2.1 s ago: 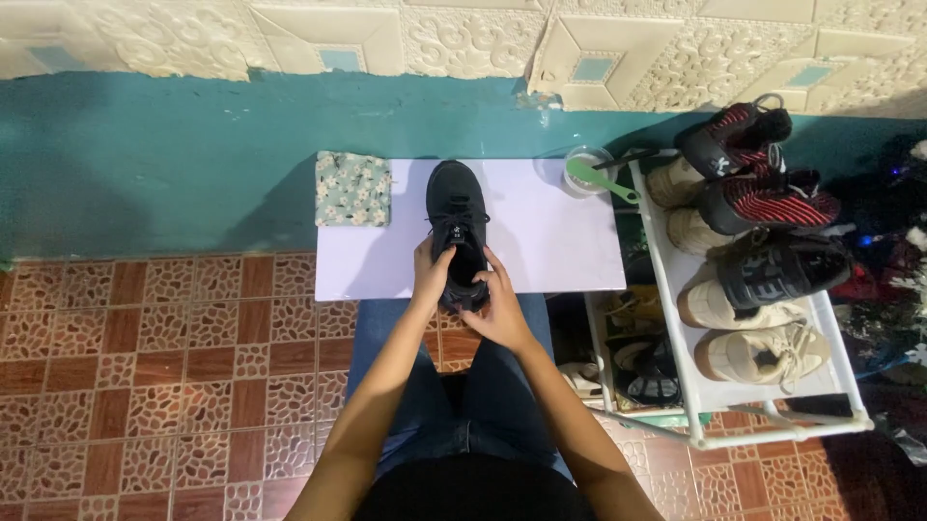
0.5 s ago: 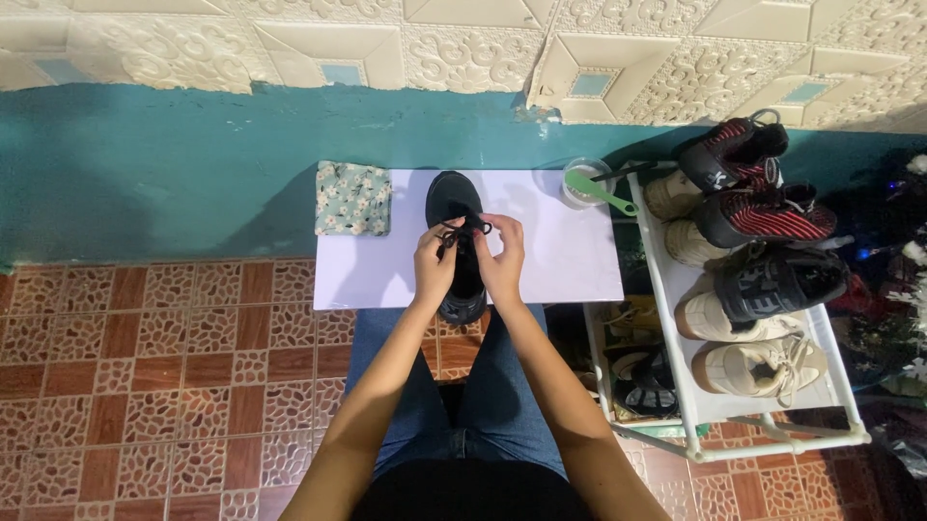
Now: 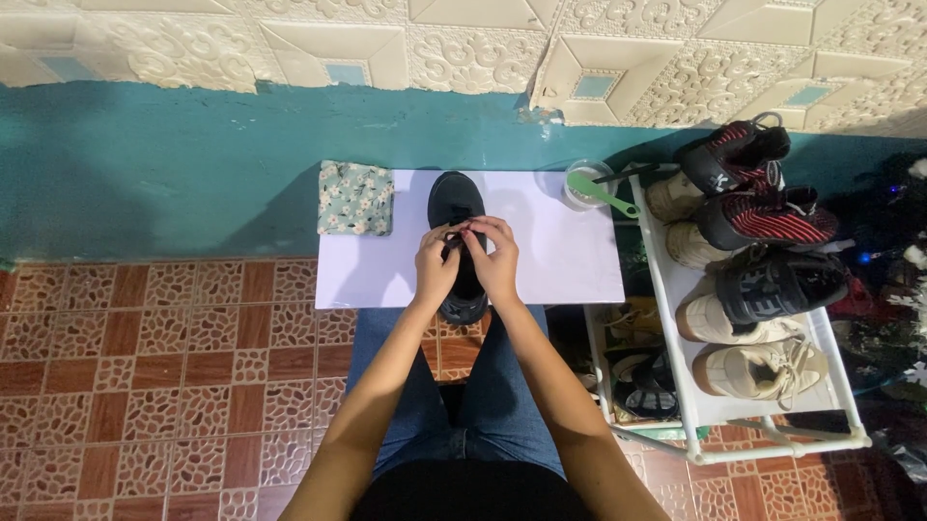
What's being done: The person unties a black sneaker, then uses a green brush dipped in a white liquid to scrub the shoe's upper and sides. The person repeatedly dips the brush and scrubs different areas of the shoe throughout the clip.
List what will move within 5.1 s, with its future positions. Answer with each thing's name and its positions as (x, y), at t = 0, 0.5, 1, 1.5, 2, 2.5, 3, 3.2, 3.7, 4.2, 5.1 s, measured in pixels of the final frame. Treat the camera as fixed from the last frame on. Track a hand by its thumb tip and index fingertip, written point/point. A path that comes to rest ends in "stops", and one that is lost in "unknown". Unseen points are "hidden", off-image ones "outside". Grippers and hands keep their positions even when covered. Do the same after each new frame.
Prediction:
left hand: (457, 240)/(462, 232) (465, 241)/(466, 233) (465, 239)/(469, 232) (465, 238)/(466, 238) (465, 237)/(467, 236) (462, 236)/(470, 229) (457, 242)/(464, 237) (459, 239)/(460, 231) (464, 237)/(466, 234) (462, 236)/(468, 227) (453, 232)/(449, 219)
right hand: (464, 231)/(467, 226) (472, 226)/(472, 224) (473, 223)/(472, 222) (479, 217)/(477, 215) (506, 193)/(503, 192) (500, 192)/(503, 166) (449, 251)/(445, 234) (448, 245)/(444, 238) (461, 235)/(459, 231) (473, 216)/(470, 215) (468, 232)/(464, 218)

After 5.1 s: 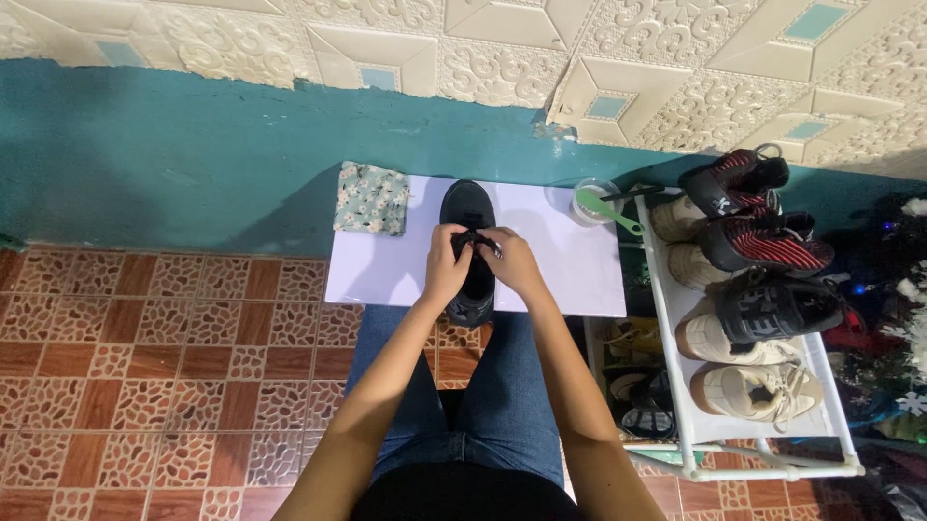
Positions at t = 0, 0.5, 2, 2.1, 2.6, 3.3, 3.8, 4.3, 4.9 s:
left hand: (467, 244)/(463, 231) (467, 248)/(462, 249) (444, 284)/(439, 236) (440, 284)/(439, 237) (455, 280)/(445, 237) (447, 264)/(453, 246) (457, 294)/(441, 267) (482, 308)/(431, 264) (434, 290)/(407, 249)
right hand: (481, 245)/(477, 231) (482, 249)/(484, 243) (476, 279)/(481, 244) (482, 279)/(485, 246) (483, 281)/(490, 249) (472, 262)/(471, 255) (497, 268)/(504, 247) (492, 293)/(492, 271) (490, 278)/(496, 273)

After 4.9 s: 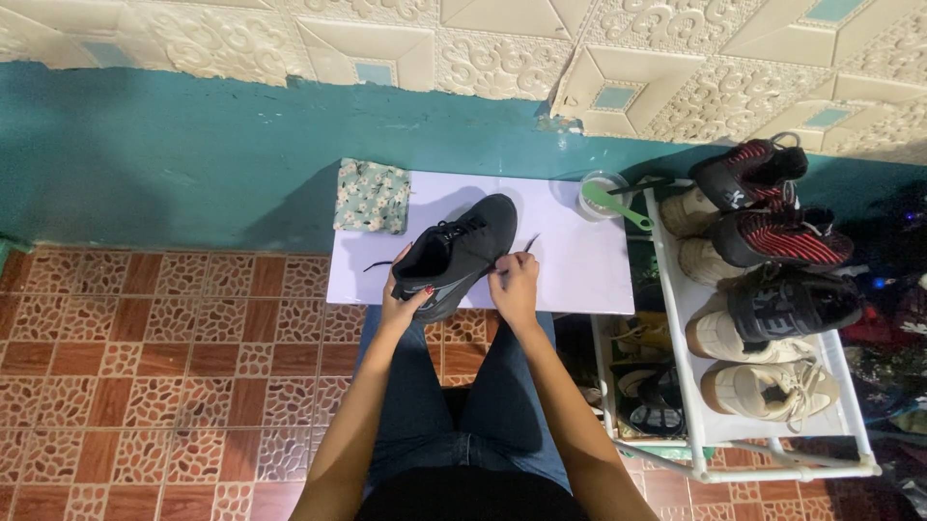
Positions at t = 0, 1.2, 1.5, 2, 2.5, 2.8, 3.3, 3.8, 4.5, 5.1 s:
black sneaker: (453, 256) (460, 255) (464, 256) (464, 255) (473, 255) (449, 242) (451, 262) (452, 268) (461, 276) (465, 278)
green scrub brush: (611, 203) (606, 197) (607, 201) (608, 192) (669, 147) (639, 172) (626, 188) (624, 199) (531, 261) (541, 264)
left hand: (436, 286)/(407, 245) (442, 301)/(417, 270) (449, 262)/(442, 249) (459, 222)/(467, 232) (464, 244)/(468, 249) (477, 248)/(466, 251) (477, 255)/(468, 266) (461, 281)/(452, 275) (479, 294)/(465, 279) (485, 293)/(473, 282)
right hand: (492, 272)/(498, 267) (616, 222)/(627, 190) (611, 220)/(608, 192) (604, 200)/(606, 200) (668, 176)/(674, 144) (641, 191)/(640, 167) (626, 204)/(623, 183) (622, 224)/(635, 194) (535, 283)/(528, 260) (545, 287)/(538, 267)

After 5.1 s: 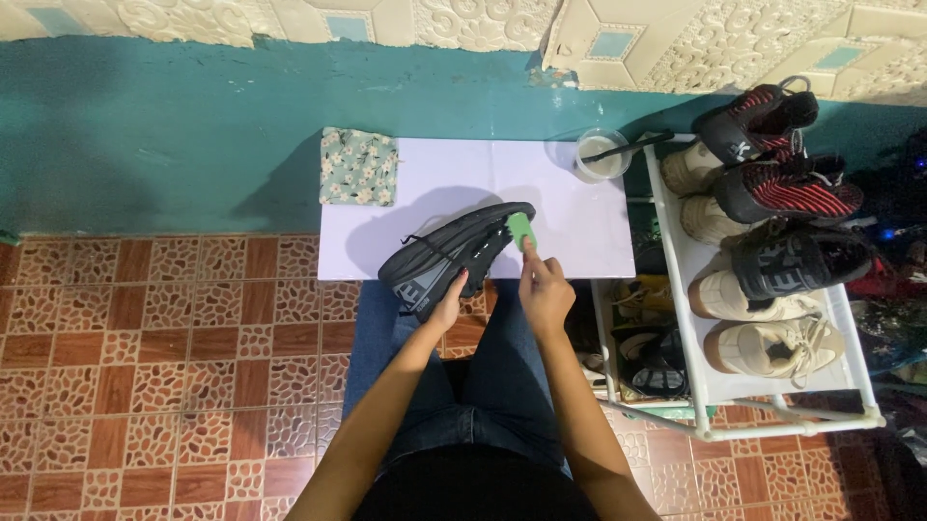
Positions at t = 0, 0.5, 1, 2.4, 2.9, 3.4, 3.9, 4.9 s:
green scrub brush: (524, 240) (513, 246) (506, 247) (515, 232) (539, 229) (512, 249) (491, 263) (532, 245)
left hand: (474, 271)/(462, 260) (481, 270)/(468, 263) (482, 278)/(467, 272) (454, 245)/(446, 240) (468, 243)/(460, 241) (463, 241)/(462, 241) stops
right hand: (532, 263)/(524, 242) (521, 271)/(514, 252) (514, 272)/(506, 252) (518, 256)/(516, 227) (541, 250)/(538, 221) (517, 270)/(509, 243) (500, 284)/(489, 261) (533, 270)/(528, 244)

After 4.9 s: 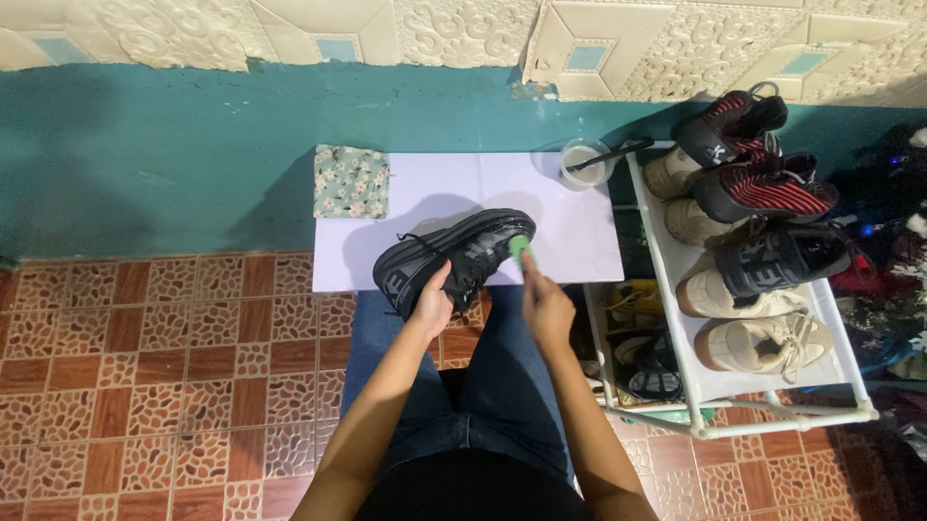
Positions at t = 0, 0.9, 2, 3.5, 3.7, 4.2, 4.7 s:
green scrub brush: (523, 256) (513, 259) (527, 252) (471, 288) (495, 266) (485, 278) (485, 279)
left hand: (453, 252)/(457, 255) (452, 255)/(461, 259) (450, 254)/(458, 257) (433, 261)/(460, 261) (435, 259)/(462, 258) (440, 262)/(466, 263) (436, 273)/(459, 270)
right hand: (526, 280)/(519, 255) (518, 283)/(512, 258) (533, 277)/(527, 248) (480, 307)/(468, 289) (506, 287)/(494, 262) (498, 302)/(492, 289) (494, 300)/(490, 288)

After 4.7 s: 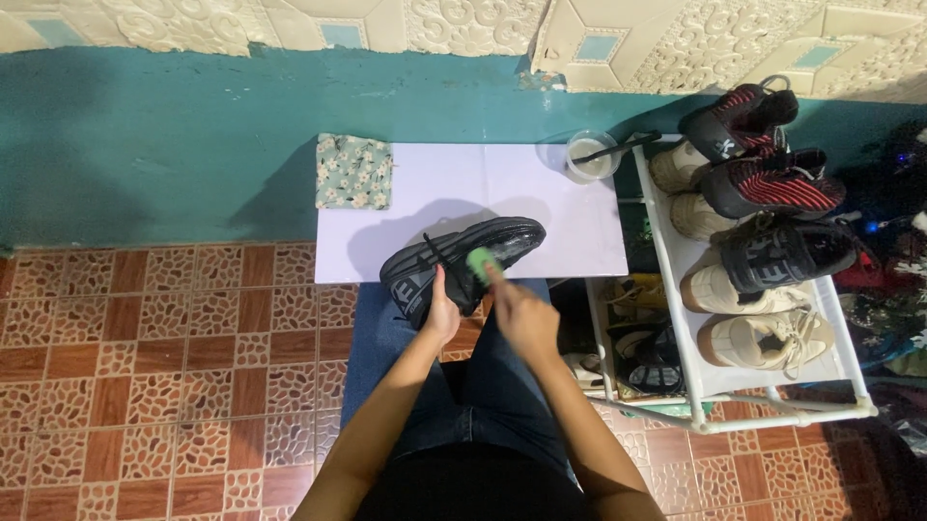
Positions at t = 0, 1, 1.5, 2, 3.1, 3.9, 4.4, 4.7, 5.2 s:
green scrub brush: (487, 271) (513, 256) (515, 248) (540, 244) (508, 255) (475, 282) (464, 298) (456, 275) (476, 291)
left hand: (437, 265)/(460, 262) (495, 297)/(480, 275) (468, 256)/(457, 258) (472, 249)/(455, 254) (470, 254)/(454, 259) (447, 244)/(453, 265) (438, 247)/(444, 260) (438, 242)/(447, 253) (439, 253)/(442, 262)
right hand: (496, 292)/(492, 280) (513, 276)/(511, 251) (515, 273)/(517, 244) (538, 268)/(541, 240) (511, 280)/(505, 252) (488, 304)/(476, 276) (475, 321)/(465, 291) (469, 297)/(454, 270) (487, 315)/(475, 288)

